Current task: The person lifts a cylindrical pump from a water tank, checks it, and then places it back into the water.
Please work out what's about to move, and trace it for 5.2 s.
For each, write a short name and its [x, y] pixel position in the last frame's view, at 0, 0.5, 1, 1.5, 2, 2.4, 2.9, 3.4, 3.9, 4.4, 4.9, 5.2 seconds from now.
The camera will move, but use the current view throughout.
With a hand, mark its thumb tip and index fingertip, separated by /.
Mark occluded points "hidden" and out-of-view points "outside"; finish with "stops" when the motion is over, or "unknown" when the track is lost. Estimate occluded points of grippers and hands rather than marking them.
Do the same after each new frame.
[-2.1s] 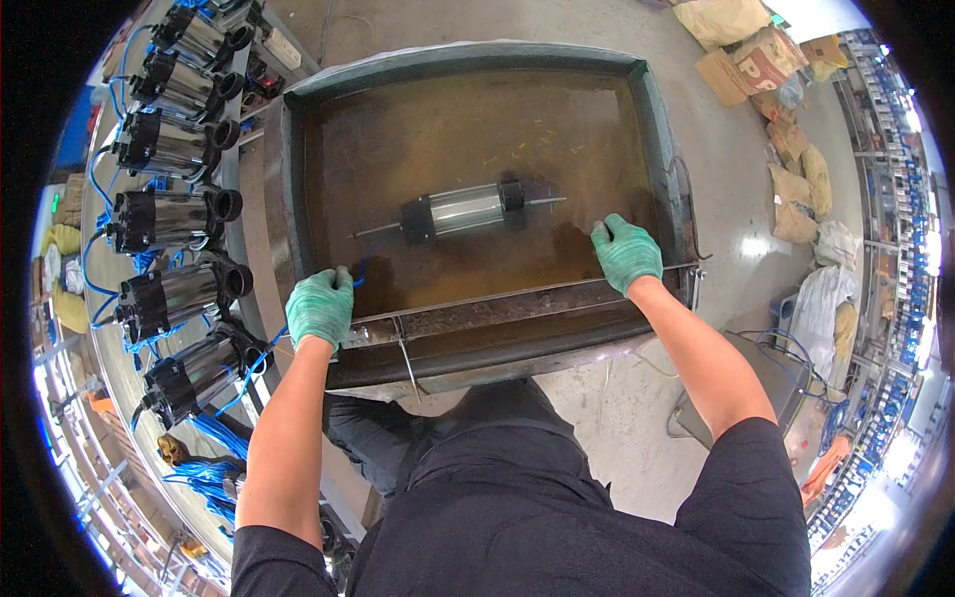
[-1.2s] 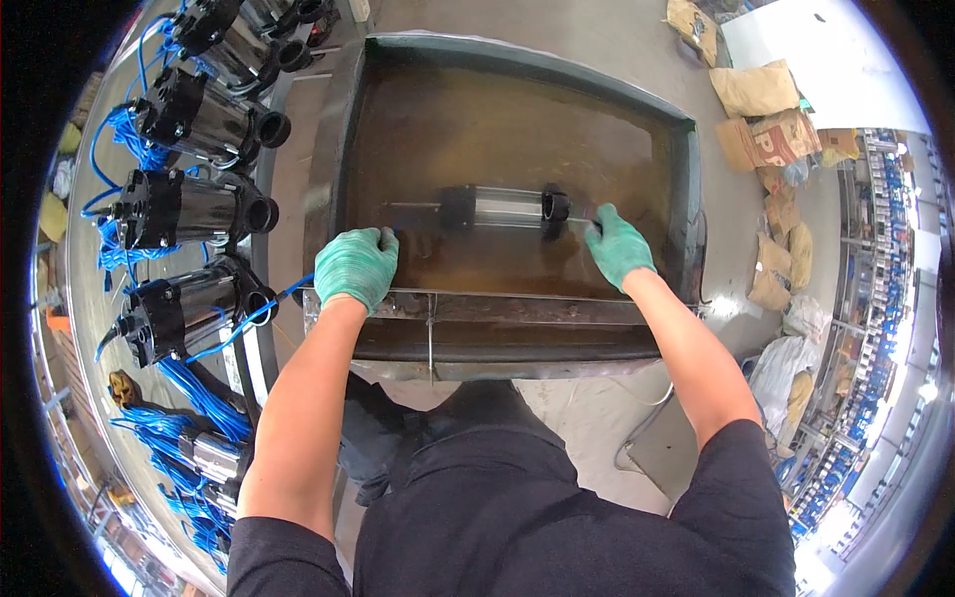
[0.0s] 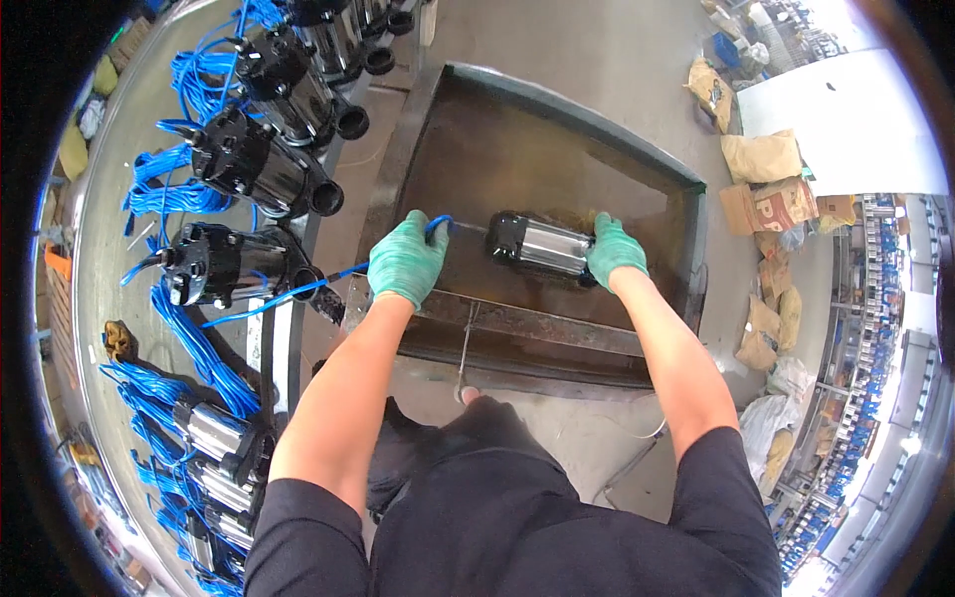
steel and black cylindrical pump: [545, 246] [583, 324] [527, 354] stops
metal tube fitting: [469, 227] [469, 227] [469, 227] [407, 313] [415, 335] [412, 330] [411, 330] [416, 337] [413, 338] [408, 330] [392, 288] [389, 282]
left hand: [442, 227]/[422, 233] [289, 309]/[274, 321] [282, 334]/[259, 336] [386, 308]/[385, 300] [416, 355]/[414, 322] [408, 307]/[403, 328] [398, 319]/[394, 317] [401, 334]/[397, 317] [384, 337]/[387, 338] [381, 308]/[376, 331] [406, 306]/[396, 305] [468, 374]/[460, 332]
right hand: [599, 247]/[603, 223] [654, 316]/[650, 316] [586, 361]/[591, 352] [579, 370]/[586, 357] [581, 373]/[586, 361] [581, 374]/[587, 363] [583, 375]/[588, 364] [585, 376]/[588, 367] [585, 376]/[588, 368] [584, 375]/[589, 365] [578, 371]/[583, 361] [605, 369]/[614, 358]

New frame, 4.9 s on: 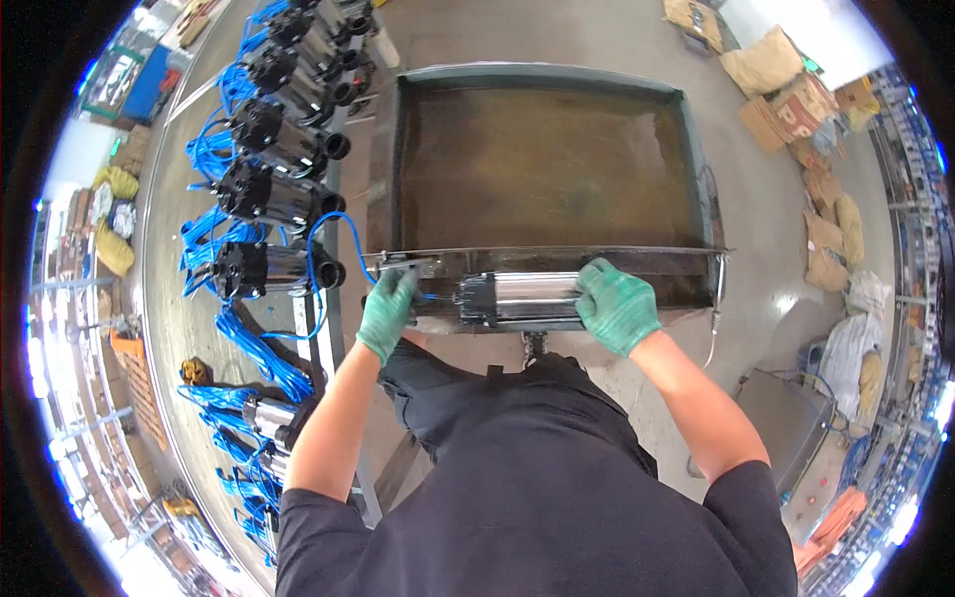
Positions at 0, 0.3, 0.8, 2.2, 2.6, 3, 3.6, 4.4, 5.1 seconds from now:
steel and black cylindrical pump: [525, 298] [534, 294] [521, 296] [523, 288] [522, 291] [529, 285] [527, 293] [535, 294] [631, 287]
metal tube fitting: hidden [617, 299] [604, 298] [621, 300] [603, 296] [619, 297] [713, 271] [722, 283] [722, 283]
left hand: [412, 270]/[410, 275] [478, 319]/[462, 282] [480, 332]/[455, 286] [487, 326]/[458, 279] [478, 323]/[455, 278] [472, 317]/[456, 272] [487, 323]/[456, 277] [355, 232]/[355, 229] [369, 278]/[396, 283]
right hand: [580, 294]/[585, 284] [624, 296]/[636, 285] [608, 295]/[601, 289] [619, 308]/[604, 279] [603, 298]/[600, 276] [617, 299]/[605, 286] [704, 288]/[707, 290] [593, 287]/[597, 265] [642, 274]/[646, 263]

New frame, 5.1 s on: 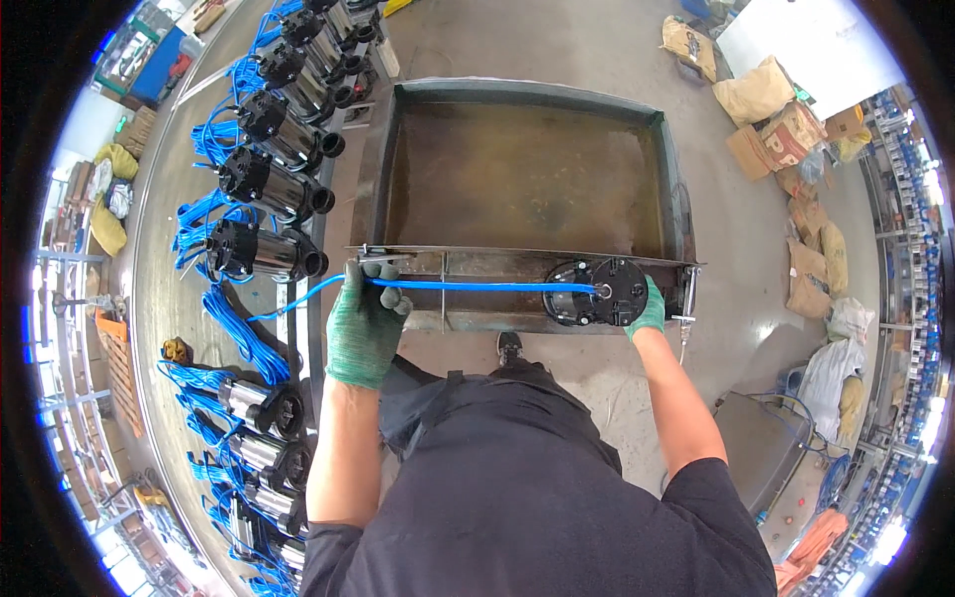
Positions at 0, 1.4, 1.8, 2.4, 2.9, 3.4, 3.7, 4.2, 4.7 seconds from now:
steel and black cylindrical pump: [597, 293] [491, 294] [597, 290] [507, 296] [491, 298] [290, 332] [260, 350] stops
coiled blue cable bundle: [245, 334] [245, 334] [245, 334] [245, 334] [223, 326] [125, 399] [101, 375] [185, 323] [195, 330]
left hand: [346, 262]/[369, 267] [224, 294]/[246, 282] [332, 267]/[358, 266] [252, 331]/[234, 323] [273, 334]/[244, 334] [155, 399]/[134, 417] [144, 371]/[110, 385] [211, 309]/[214, 320] [192, 237]/[214, 224]
right hand: [614, 286]/[618, 276] [560, 285]/[561, 267] [615, 285]/[618, 267] [565, 287]/[560, 261] [540, 298]/[535, 276] [296, 332]/[310, 325] [248, 355]/[266, 348] [326, 291]/[340, 295] [407, 297]/[406, 309]

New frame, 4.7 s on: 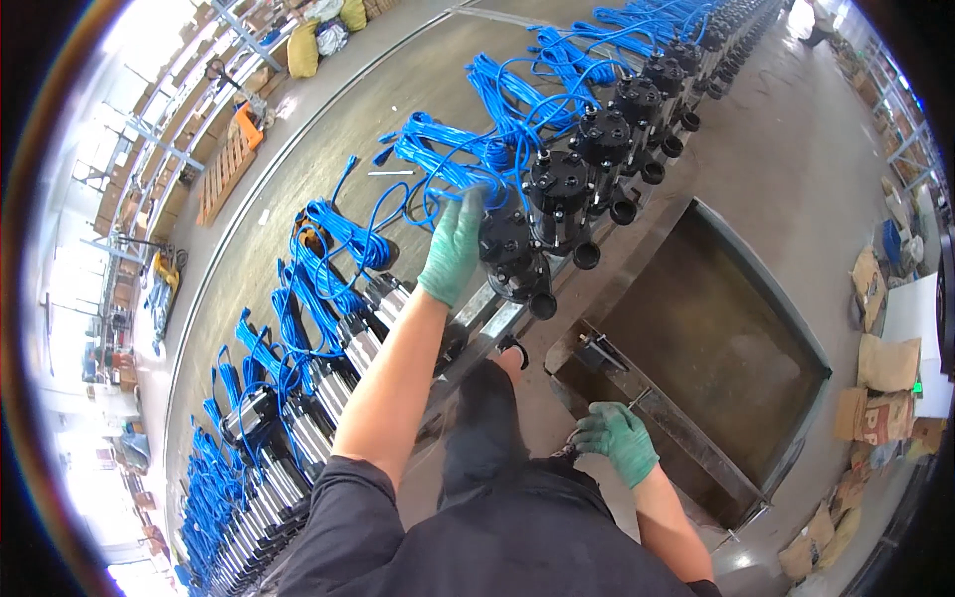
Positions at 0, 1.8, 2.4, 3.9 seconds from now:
steel and black cylindrical pump: [512, 257] [648, 441] [632, 414] [634, 416]
metal tube fitting: [756, 524] [756, 524] [744, 521] [696, 489]
left hand: [470, 194]/[495, 198] [607, 389]/[594, 383] [610, 420]/[601, 383] [617, 424]/[609, 395]
right hand: [606, 406]/[593, 410] [693, 482]/[706, 470] [728, 512]/[723, 515] [708, 475]/[688, 477]

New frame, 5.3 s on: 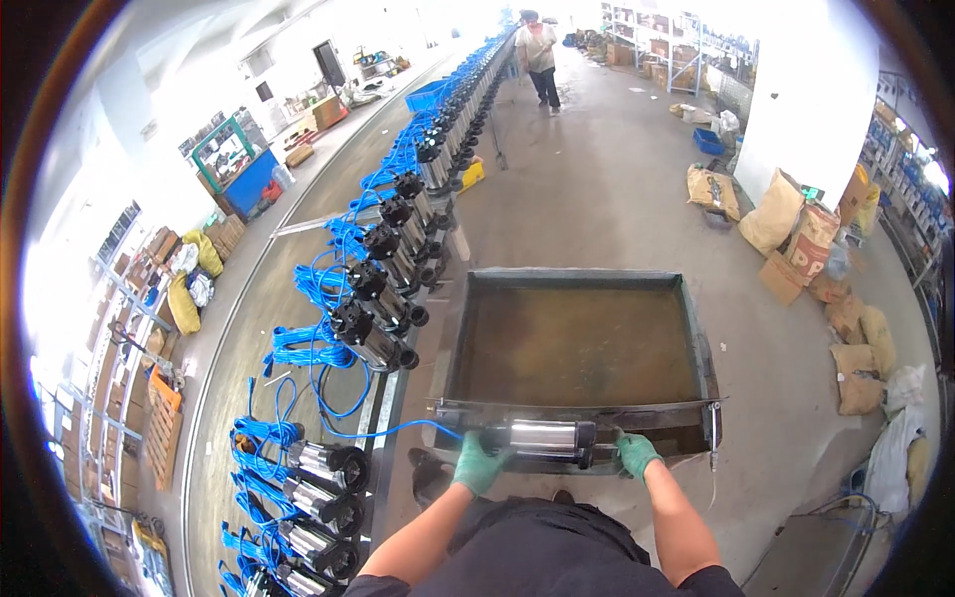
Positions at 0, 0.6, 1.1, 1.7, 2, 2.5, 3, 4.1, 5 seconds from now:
air nozzle with hose: [715, 430] [715, 430] [715, 430] [715, 430] [715, 430] [715, 430] [714, 409] [638, 477] [715, 436]
right hand: [616, 432]/[613, 451] [618, 431]/[619, 442] [620, 438]/[618, 440] [617, 438]/[617, 438] [617, 458]/[621, 435] [660, 444]/[672, 428] [703, 403]/[719, 402] [635, 435]/[627, 443] [712, 413]/[714, 412]

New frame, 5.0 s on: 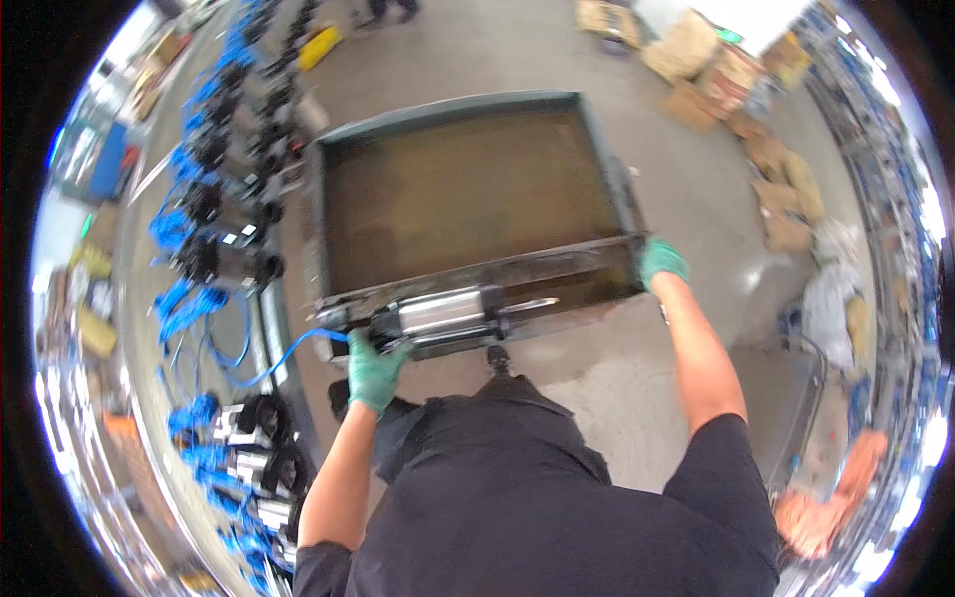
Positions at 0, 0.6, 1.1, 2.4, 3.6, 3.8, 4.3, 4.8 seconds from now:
metal tube fitting: [340, 309] [349, 304] [344, 330] [367, 332] [363, 336] stops
left hand: [403, 342]/[375, 324] [321, 302]/[324, 306] [319, 336]/[319, 335] [352, 345]/[351, 316] [347, 338]/[356, 323] [355, 351]/[358, 332] [349, 344]/[350, 328] [350, 342]/[348, 325]
right hand: [646, 250]/[648, 248] [495, 267]/[505, 252] [474, 282]/[482, 275] [475, 284]/[481, 281] [473, 285]/[480, 282] [471, 284]/[478, 283] stops

